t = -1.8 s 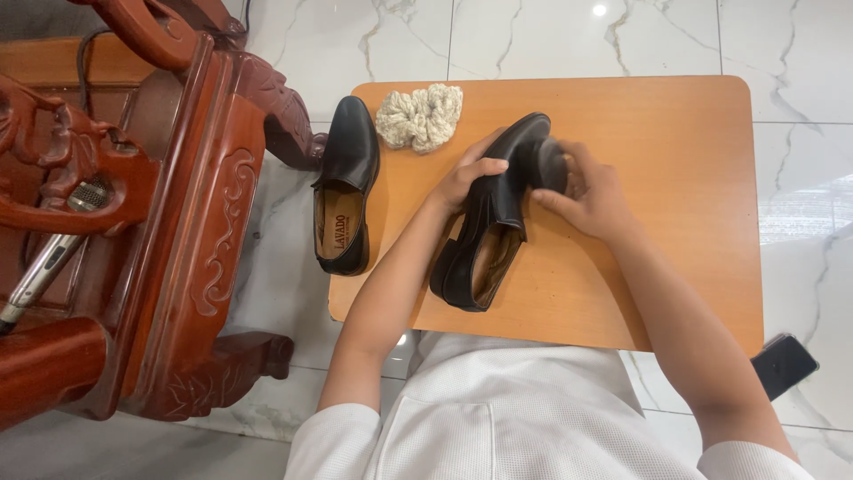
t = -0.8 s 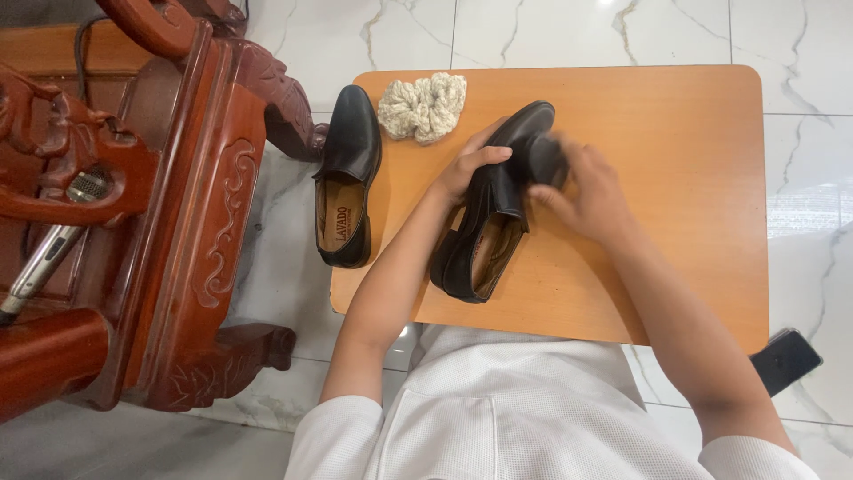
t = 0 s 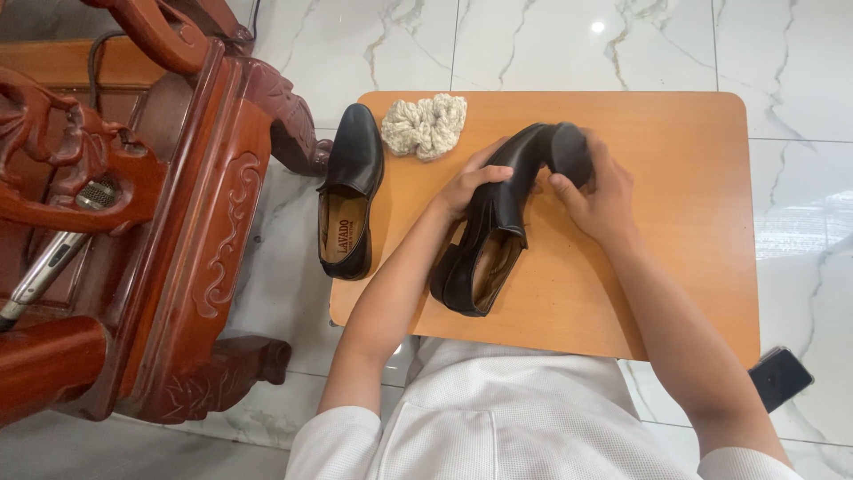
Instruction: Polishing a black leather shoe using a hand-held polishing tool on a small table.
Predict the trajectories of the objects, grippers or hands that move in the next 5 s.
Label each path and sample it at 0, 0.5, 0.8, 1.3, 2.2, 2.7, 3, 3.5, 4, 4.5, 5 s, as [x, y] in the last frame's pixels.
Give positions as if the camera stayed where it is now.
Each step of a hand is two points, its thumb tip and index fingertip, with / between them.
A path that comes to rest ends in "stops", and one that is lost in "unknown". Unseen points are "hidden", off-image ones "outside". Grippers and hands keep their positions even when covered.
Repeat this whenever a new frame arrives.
black leather shoe: [496, 217] [491, 218] [491, 219] [490, 219] [491, 223] [490, 214] [495, 207] [510, 199] [532, 164] [532, 157] [529, 157]
black polishing brush: [569, 153] [537, 181] [540, 177] [543, 176] [555, 168] [545, 192] [542, 200] [564, 178] [575, 165] [550, 197] [521, 225]
left hand: [517, 172]/[533, 147] [515, 171]/[531, 148] [514, 170]/[531, 149] [513, 174]/[527, 150] [512, 169]/[525, 136] [503, 151]/[513, 123] [493, 143]/[499, 112] [486, 132]/[486, 125] [513, 178]/[518, 122] [504, 162]/[517, 120] [501, 165]/[512, 131]
right hand: [550, 180]/[578, 132] [519, 207]/[544, 153] [520, 201]/[548, 150] [528, 199]/[549, 150] [553, 184]/[566, 153] [533, 214]/[549, 177] [532, 222]/[544, 181] [578, 170]/[556, 177] [576, 182]/[589, 149] [530, 223]/[549, 162] [509, 252]/[516, 194]

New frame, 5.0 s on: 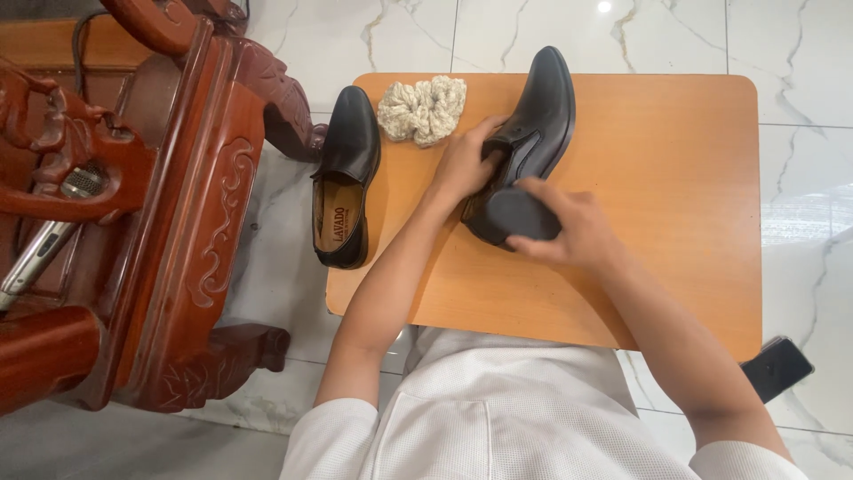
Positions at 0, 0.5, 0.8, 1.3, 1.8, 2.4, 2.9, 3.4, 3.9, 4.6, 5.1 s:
black leather shoe: [530, 144] [528, 150] [530, 151] [528, 154] [524, 157] [525, 158] [525, 156] [526, 153] [525, 159] stops
black polishing brush: [521, 216] [558, 179] [523, 225] [543, 196] [558, 182] [568, 169] [500, 231] [525, 204] [574, 163] [555, 190] [579, 157]
left hand: [502, 152]/[513, 118] [498, 152]/[511, 123] [499, 152]/[508, 132] [499, 154]/[497, 153] [499, 156]/[496, 153] [499, 154]/[494, 150] [498, 154]/[495, 148] [499, 156]/[499, 148] [501, 159]/[516, 113] [500, 153]/[527, 116] [481, 159]/[530, 120]
right hand: [509, 244]/[516, 183] [539, 208]/[558, 146] [515, 252]/[518, 192] [532, 226]/[543, 163] [539, 211]/[557, 150] [544, 195]/[573, 134] [487, 259]/[486, 199] [512, 233]/[514, 172] [553, 186]/[577, 132] [536, 224]/[546, 159] [566, 175]/[580, 128]

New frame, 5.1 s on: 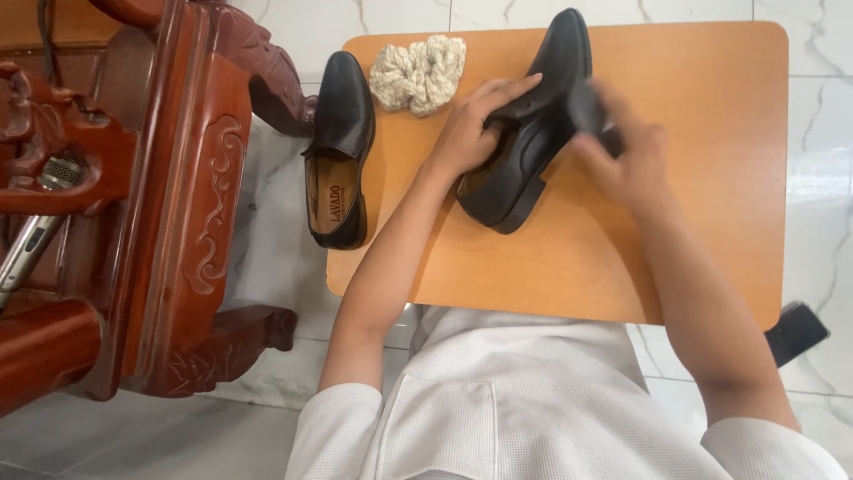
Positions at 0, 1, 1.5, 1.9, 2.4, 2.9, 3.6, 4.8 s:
black leather shoe: [533, 127] [603, 199] [552, 154] [554, 173] [513, 199] [511, 198] [512, 204] [526, 202]
black polishing brush: [592, 117] [682, 90] [679, 100] [618, 96] [597, 128] [598, 118] [591, 128] [609, 129]
left hand: [484, 124]/[537, 77] [536, 168]/[556, 130] [520, 137]/[520, 133] [547, 134]/[543, 68] [549, 149]/[552, 143] [552, 144]/[553, 140] [556, 137]/[538, 151] [548, 131]/[545, 140]
right hand: [577, 138]/[593, 84] [720, 65]/[680, 108] [694, 121]/[689, 67] [606, 109]/[626, 76] [605, 133]/[593, 105] [610, 145]/[594, 83] [609, 128]/[574, 104] [620, 123]/[593, 96]

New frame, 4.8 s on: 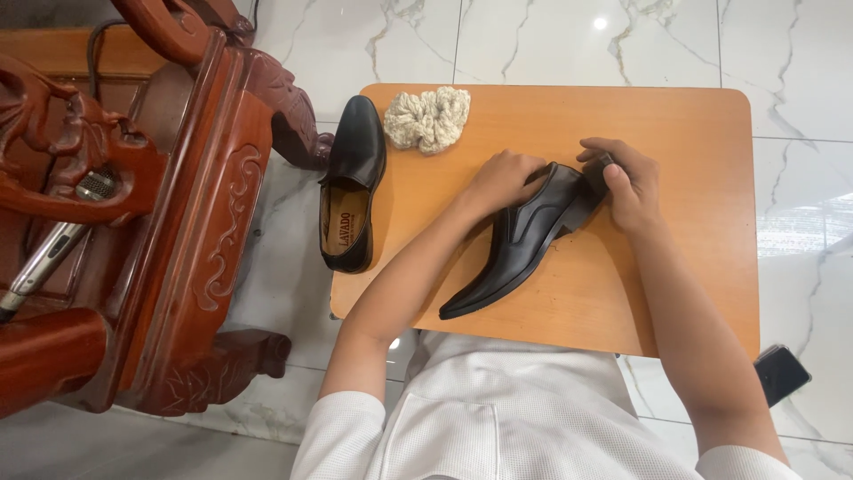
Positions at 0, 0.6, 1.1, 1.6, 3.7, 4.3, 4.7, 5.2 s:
black leather shoe: [522, 237] [522, 231] [522, 231] [522, 231] [522, 231] [514, 230] [510, 230] [498, 233]
black polishing brush: [597, 175] [605, 166] [597, 170] [597, 163] [593, 154] [593, 170] [586, 164] [548, 188]
left hand: [543, 174]/[540, 183] [593, 240]/[587, 237] unknown
right hand: [607, 169]/[583, 146] [628, 159]/[586, 147] [626, 156]/[581, 147] [621, 152]/[580, 144] [609, 137]/[576, 140] [570, 173]/[594, 143] [568, 155]/[581, 134] [520, 204]/[544, 157]

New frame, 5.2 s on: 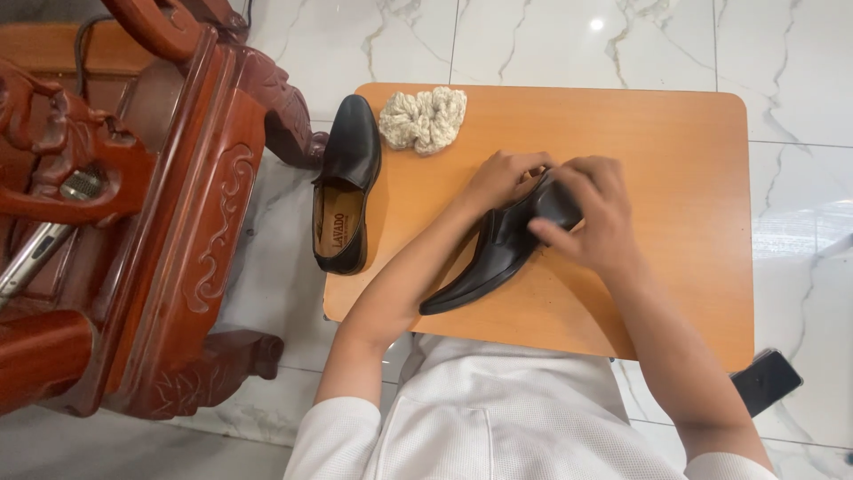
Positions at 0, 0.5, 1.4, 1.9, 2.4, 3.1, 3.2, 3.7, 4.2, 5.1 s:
black leather shoe: [501, 245] [498, 250] [501, 253] [503, 253] [505, 252] [505, 256] [495, 262] [502, 261] [506, 260] [493, 264]
black polishing brush: [556, 205] [534, 241] [546, 218] [548, 210] [559, 205] [557, 203] [529, 231] [545, 220] [551, 210] [532, 241]
right hand: [526, 222]/[552, 172] [502, 271]/[523, 207] [518, 251]/[531, 188] [523, 235]/[550, 170] [532, 235]/[560, 172] [531, 217]/[556, 165] [500, 266]/[513, 195] [514, 250]/[534, 185] [523, 227]/[552, 173] [501, 277]/[512, 210]

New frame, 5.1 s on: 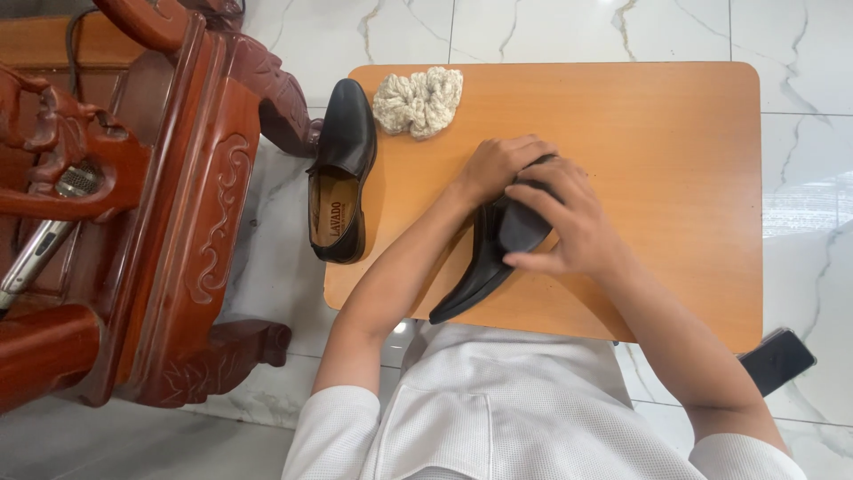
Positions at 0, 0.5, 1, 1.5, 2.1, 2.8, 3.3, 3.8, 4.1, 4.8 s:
black leather shoe: [490, 247] [504, 231] [504, 230] [513, 235] [514, 230] [518, 227] [521, 225] [512, 229] [502, 233] [498, 233]
black polishing brush: [525, 223] [537, 197] [539, 195] [545, 178] [565, 169] [562, 172] [566, 164] [562, 167] [565, 160] [554, 172]
left hand: [542, 163]/[556, 153] [536, 147]/[547, 129] [534, 152]/[543, 134] [530, 152]/[543, 140] [536, 156]/[535, 143] [533, 148]/[532, 140] [528, 155]/[535, 118] [537, 164]/[548, 129] [540, 178]/[551, 141] [535, 181]/[546, 142]
right hand: [495, 260]/[505, 191] [512, 225]/[532, 163] [508, 228]/[528, 164] [518, 213]/[534, 149] [535, 197]/[562, 136] [534, 199]/[557, 141] [543, 181]/[570, 129] [555, 181]/[554, 134] [566, 167]/[570, 120] [538, 188]/[549, 134]

